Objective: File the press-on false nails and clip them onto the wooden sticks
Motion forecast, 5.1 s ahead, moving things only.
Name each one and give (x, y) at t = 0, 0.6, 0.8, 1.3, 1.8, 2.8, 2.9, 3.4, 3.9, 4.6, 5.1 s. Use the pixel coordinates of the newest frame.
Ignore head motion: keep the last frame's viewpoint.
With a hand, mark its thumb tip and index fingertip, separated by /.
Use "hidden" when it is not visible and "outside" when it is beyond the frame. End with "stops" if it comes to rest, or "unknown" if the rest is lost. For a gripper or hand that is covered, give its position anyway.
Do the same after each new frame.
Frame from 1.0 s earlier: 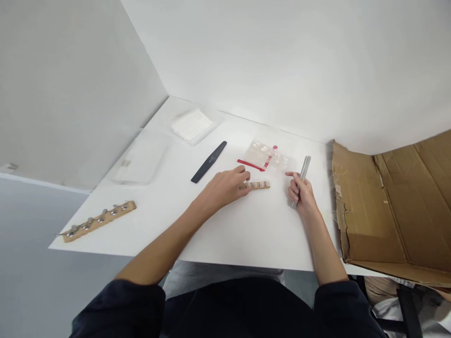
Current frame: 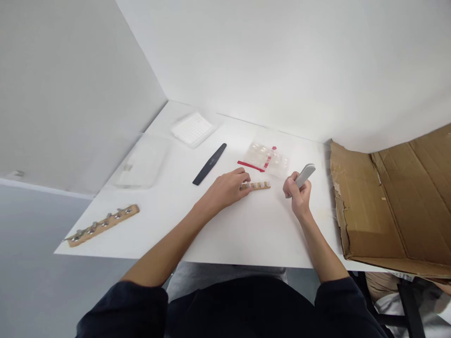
grey nail buffer: (300, 179) (266, 170) (265, 174) (264, 175) (265, 173) (266, 174) (264, 174) (267, 172) (264, 174) stops
right hand: (288, 177)/(291, 190) (252, 158)/(264, 182) (251, 162)/(262, 185) (250, 163)/(259, 186) (251, 161)/(261, 184) (250, 162)/(259, 185) (250, 162)/(259, 186) (251, 159)/(260, 184) (249, 162)/(258, 186) (247, 161)/(258, 186) (246, 159)/(258, 185)

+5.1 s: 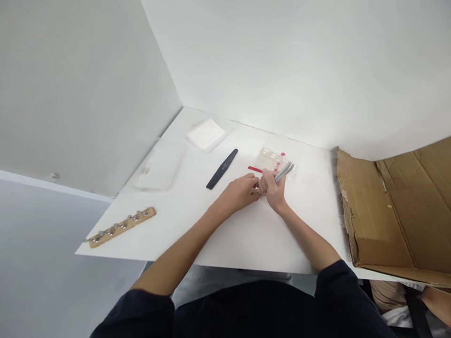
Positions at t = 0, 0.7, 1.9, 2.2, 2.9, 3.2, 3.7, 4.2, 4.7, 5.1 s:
grey nail buffer: (278, 177) (280, 178) (280, 179) (306, 178) (334, 186) (333, 186) (334, 183) (334, 184) (323, 183) (321, 187)
left hand: (257, 193)/(254, 194) (257, 194)/(255, 194) (258, 194)/(256, 194) (256, 198)/(256, 191) (254, 169)/(246, 177) (254, 161)/(250, 174) (277, 167)/(282, 167) (280, 169)/(279, 170) (299, 169)/(295, 167) (304, 177)/(302, 177)
right hand: (264, 166)/(272, 190) (265, 165)/(273, 189) (267, 166)/(272, 189) (295, 163)/(296, 186) (330, 172)/(328, 189) (327, 173)/(325, 189) (325, 172)/(323, 187) (326, 170)/(325, 185) (313, 168)/(312, 181) (307, 175)/(302, 183)

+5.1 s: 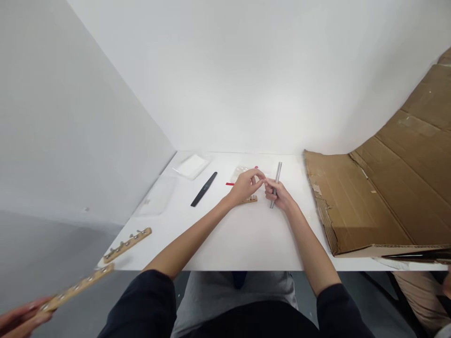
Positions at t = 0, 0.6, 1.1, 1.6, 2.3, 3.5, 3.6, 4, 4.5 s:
grey nail buffer: (276, 185) (265, 190) (276, 196) stops
left hand: (264, 180)/(264, 181) (254, 187)/(254, 188) (249, 193)/(251, 195) (217, 184)/(211, 179) (243, 181)/(251, 182) (253, 183)/(253, 184) (254, 181)/(254, 182) (258, 181)/(256, 183) (259, 183)/(257, 188)
right hand: (264, 178)/(266, 186) (264, 191)/(273, 196) (257, 184)/(257, 194) (258, 183)/(259, 188) (269, 177)/(268, 178) (267, 177)/(264, 180) (266, 176)/(263, 179) (257, 181)/(258, 182) (257, 181)/(258, 184)

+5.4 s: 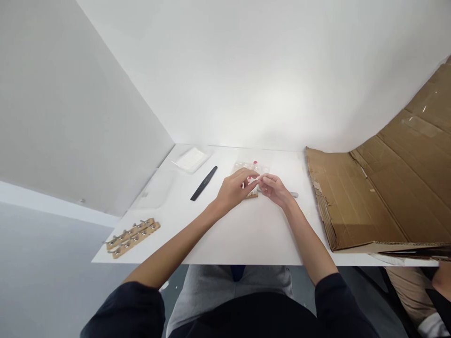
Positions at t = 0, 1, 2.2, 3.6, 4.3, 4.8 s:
black nail file: (204, 184) (204, 184) (212, 168) (231, 123) (234, 124) (236, 125)
small translucent false nail: (259, 178) (264, 183) (257, 181) (240, 136) (242, 137) (244, 136)
left hand: (259, 181)/(258, 178) (262, 188)/(262, 187) (213, 174)/(213, 169) (234, 145)/(247, 129) stops

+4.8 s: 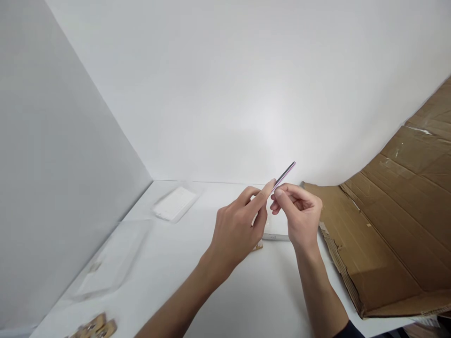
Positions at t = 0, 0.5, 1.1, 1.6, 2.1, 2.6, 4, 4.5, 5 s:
black nail file: (274, 187) (273, 188) (267, 192) (273, 188) (266, 189) (271, 186) (266, 177) (215, 211) (196, 232)
small translucent false nail: (273, 192) (275, 191) (282, 190) (275, 191) (273, 192) (278, 186) (265, 190) (257, 207) (250, 245)
left hand: (258, 201)/(274, 183) (258, 202)/(274, 184) (262, 203)/(276, 184) (260, 203)/(276, 185) (259, 199)/(272, 182) (257, 200)/(271, 185) (262, 191)/(260, 195) (219, 219)/(216, 207) (208, 230)/(202, 221)
right hand: (274, 190)/(273, 197) (275, 189)/(273, 195) (283, 188)/(279, 195) (276, 190)/(275, 195) (274, 192)/(274, 197) (278, 185)/(278, 191) (264, 189)/(266, 199) (257, 209)/(263, 212) (251, 245)/(254, 244)

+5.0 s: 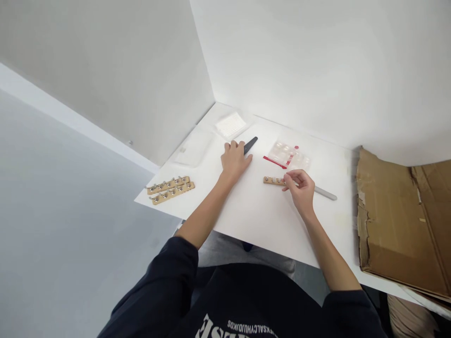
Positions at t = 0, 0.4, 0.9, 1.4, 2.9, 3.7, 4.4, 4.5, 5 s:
grey nail buffer: (316, 190) (316, 190) (316, 190) (313, 186) (285, 185) (287, 184) (284, 186) stops
small translucent false nail: (285, 176) (285, 175) (286, 176) (280, 167) (279, 163) (281, 167) (276, 164) stops
left hand: (250, 154)/(247, 146) (285, 168)/(282, 173) (288, 174)/(283, 179) (282, 167)/(278, 171) (282, 165)/(280, 169) (286, 165)/(281, 177) (284, 165)/(279, 173) stops
right hand: (285, 175)/(287, 177) (287, 178)/(287, 177) (285, 179)/(284, 178) (312, 182)/(314, 181) (285, 173)/(278, 185) (287, 173)/(281, 185) stops

